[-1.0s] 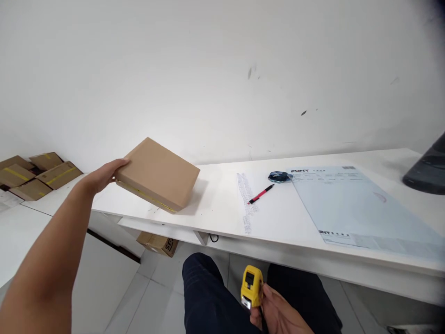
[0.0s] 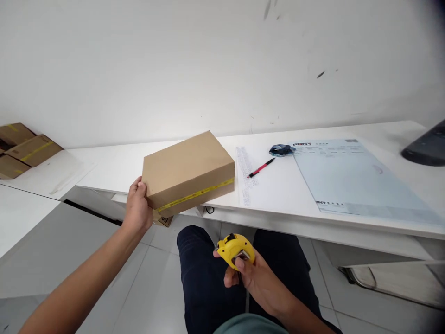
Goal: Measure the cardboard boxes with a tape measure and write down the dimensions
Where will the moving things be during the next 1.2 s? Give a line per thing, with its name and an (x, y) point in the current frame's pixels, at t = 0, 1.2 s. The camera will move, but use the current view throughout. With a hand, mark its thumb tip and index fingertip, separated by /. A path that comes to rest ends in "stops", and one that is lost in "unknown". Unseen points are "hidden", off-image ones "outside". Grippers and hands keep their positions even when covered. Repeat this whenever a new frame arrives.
cardboard box with yellow tape: (188, 174) (201, 168)
yellow tape measure: (236, 250) (276, 247)
left hand: (144, 179)/(144, 175) (162, 175)/(171, 170)
right hand: (236, 257)/(226, 244) (267, 255)/(262, 238)

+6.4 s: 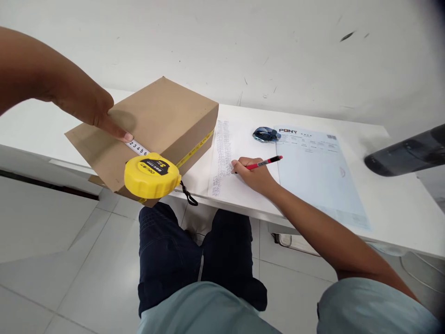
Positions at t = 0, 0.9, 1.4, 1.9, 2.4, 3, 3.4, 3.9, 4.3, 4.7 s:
yellow tape measure: hidden hidden (175, 168) (149, 175) (159, 172) (260, 76) (215, 61) (202, 80) (210, 80) (214, 85)
red and black pen: (259, 164) (257, 168) (231, 162) (233, 168) stops
right hand: (232, 162)/(239, 176) (235, 159)/(234, 162) (239, 162)/(237, 148) (156, 187)/(123, 185) (169, 181)/(151, 167) (254, 79)/(251, 72) (218, 69)/(220, 58) (209, 78)/(210, 69) unknown

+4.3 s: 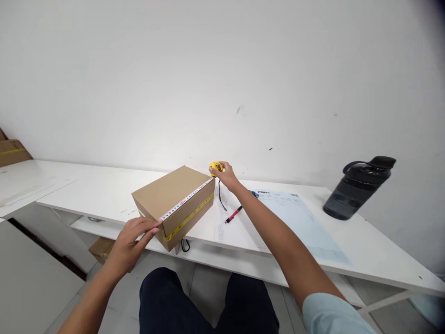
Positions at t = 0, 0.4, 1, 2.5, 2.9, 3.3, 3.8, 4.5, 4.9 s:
cardboard box with yellow tape: (175, 204) (175, 204) (175, 204) (175, 204) (175, 204) (175, 204) (175, 204) (176, 199) (168, 189)
yellow tape measure: (216, 169) (218, 170) (220, 169) (195, 203) (196, 203) (214, 225) (211, 266) (206, 278) (206, 284)
left hand: (156, 230)/(162, 222) (154, 226)/(164, 217) (157, 227)/(167, 217) (162, 185)/(159, 188) (167, 184)/(161, 179) (191, 203)/(187, 193) (220, 225)/(219, 220) (203, 199)/(201, 180) (186, 177)/(184, 167)

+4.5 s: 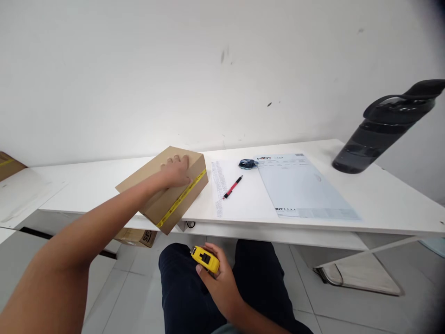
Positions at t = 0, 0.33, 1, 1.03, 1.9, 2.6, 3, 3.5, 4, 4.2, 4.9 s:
cardboard box with yellow tape: (165, 187) (153, 179) (158, 189) (165, 190) (171, 174) stops
yellow tape measure: (206, 259) (207, 263) (209, 254) (210, 253) (204, 233) (198, 162) (197, 161) (191, 163) (194, 161) (198, 156) (201, 150)
red and black pen: (232, 187) (232, 187) (232, 187) (232, 187) (232, 187) (232, 187) (232, 187) (232, 187) (232, 187) (228, 187) (248, 181)
left hand: (192, 182)/(188, 161) (167, 162)/(166, 151) (144, 163)/(142, 178) (145, 164)/(141, 178) (157, 255)/(171, 253) (137, 227)/(142, 206) (162, 212)/(147, 195) (152, 209)/(147, 200) (155, 203)/(150, 193) (158, 195)/(153, 186) (159, 191)/(153, 183)
right hand: (200, 267)/(205, 246) (200, 271)/(206, 251) (204, 258)/(211, 244) (205, 256)/(214, 241) (205, 242)/(215, 202) (201, 166)/(201, 149) (200, 164)/(201, 150) (189, 152)/(193, 163) (246, 179)/(234, 174) (244, 180)/(236, 180) (234, 189)/(234, 190)

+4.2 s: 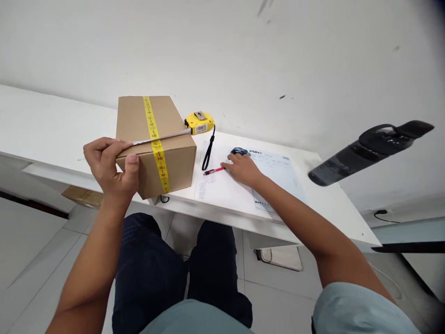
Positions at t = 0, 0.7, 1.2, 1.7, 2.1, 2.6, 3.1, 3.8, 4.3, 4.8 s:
red and black pen: (216, 170) (245, 165) (237, 166) (237, 167) (237, 167) (238, 168) (239, 166) (249, 165) (224, 165) (218, 156)
right hand: (231, 167)/(222, 165) (221, 173)/(221, 174) (215, 175)/(218, 184) (215, 175)/(220, 184) (216, 174)/(221, 182) (217, 173)/(221, 182) (218, 172)/(223, 181) (227, 163)/(225, 171) (232, 165)/(226, 160) (229, 160)/(230, 151)

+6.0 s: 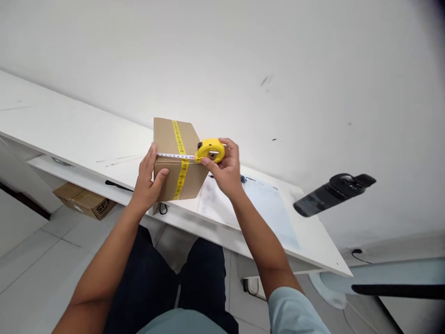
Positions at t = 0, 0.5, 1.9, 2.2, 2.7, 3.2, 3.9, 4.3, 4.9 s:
yellow tape measure: (211, 151) (164, 151) (204, 171) (196, 202) (209, 177) (203, 163) (210, 164) (182, 225) (176, 225)
left hand: (166, 172)/(157, 146) (164, 173)/(147, 152) (127, 210)/(120, 201) (173, 231)/(171, 210) (97, 198)/(103, 183) (99, 178)/(106, 166) (107, 191)/(107, 184) (148, 121)/(150, 132) (156, 134)/(154, 128)
right hand: (204, 158)/(218, 138) (159, 159)/(163, 136) (199, 167)/(201, 168) (189, 211)/(191, 189) (204, 187)/(210, 169) (199, 168)/(201, 154) (208, 172)/(212, 155) (166, 236)/(189, 226) (165, 227)/(183, 224)

